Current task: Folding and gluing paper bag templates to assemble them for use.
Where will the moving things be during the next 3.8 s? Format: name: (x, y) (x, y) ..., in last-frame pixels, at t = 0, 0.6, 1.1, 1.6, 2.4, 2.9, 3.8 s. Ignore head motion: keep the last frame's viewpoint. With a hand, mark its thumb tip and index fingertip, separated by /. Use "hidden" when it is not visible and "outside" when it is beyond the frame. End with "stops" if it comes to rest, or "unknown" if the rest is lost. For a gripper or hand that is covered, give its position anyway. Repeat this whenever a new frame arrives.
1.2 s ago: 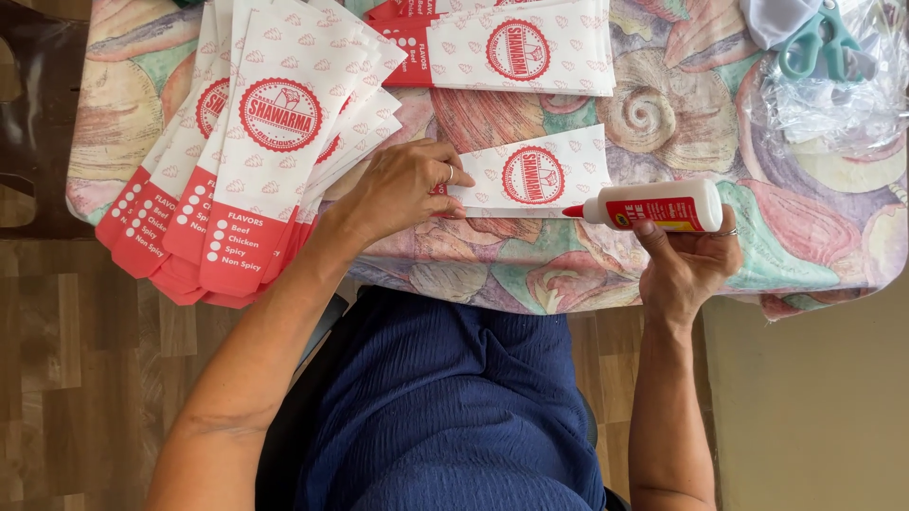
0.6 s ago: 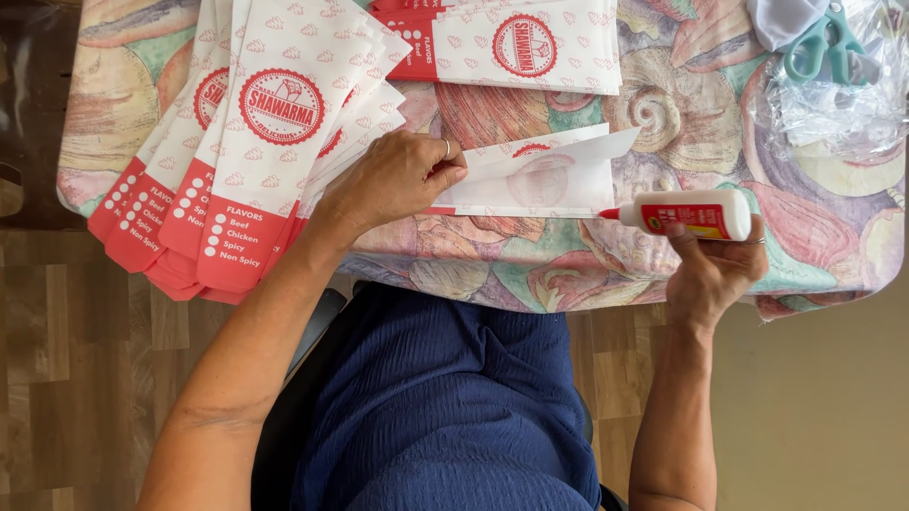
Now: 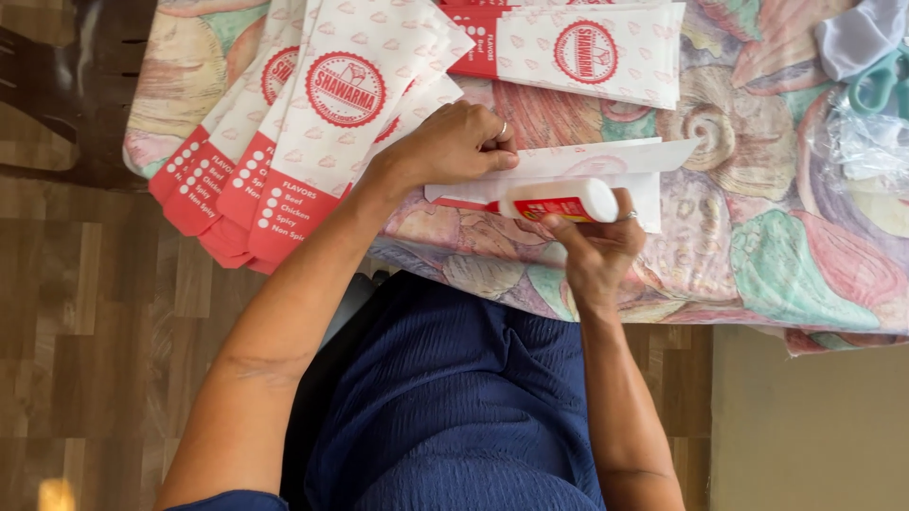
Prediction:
white glue bottle with red nozzle: (558, 202) (590, 229) (681, 258) (739, 237) (744, 219) stops
red and white shawarma paper bag: (547, 173) (552, 180) (546, 179) (545, 178) (573, 86) (560, 49) (560, 49)
red and white shawarma paper bag: (334, 121) (334, 121) (334, 121) (334, 121) (330, 104) (568, 177) (569, 176)
left hand: (512, 163)/(502, 167) (508, 220)/(519, 201) (503, 230)/(510, 213) (505, 277)/(514, 206) (275, 136)/(269, 123) (497, 197)/(509, 188) (495, 183)/(507, 184)
right hand: (539, 217)/(578, 196) (585, 221)/(619, 191) (688, 266)/(698, 232) (736, 239)/(740, 234) (626, 125)/(615, 112) (626, 226)/(623, 216) (732, 218)/(797, 183)

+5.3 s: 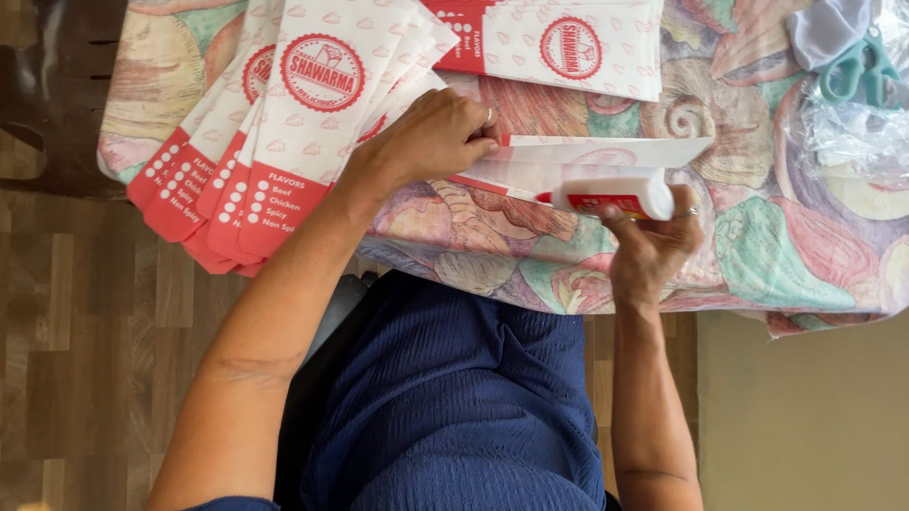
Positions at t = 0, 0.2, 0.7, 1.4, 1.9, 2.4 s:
white glue bottle with red nozzle: (611, 194) (549, 182) (580, 214) (623, 274) (738, 249) (736, 216)
red and white shawarma paper bag: (561, 163) (559, 161) (554, 169) (554, 168) (551, 165) (571, 41)
red and white shawarma paper bag: (313, 104) (313, 104) (313, 104) (313, 104) (313, 104) (431, 114)
left hand: (494, 147)/(488, 154) (489, 145)/(487, 150) (494, 189)/(508, 168) (499, 215)/(501, 193) (500, 270)/(505, 191) (346, 172)/(319, 126)
right hand: (600, 205)/(640, 202) (540, 188)/(575, 181) (596, 210)/(618, 170) (660, 259)/(633, 224) (743, 233)/(743, 233) (625, 109)/(630, 81)

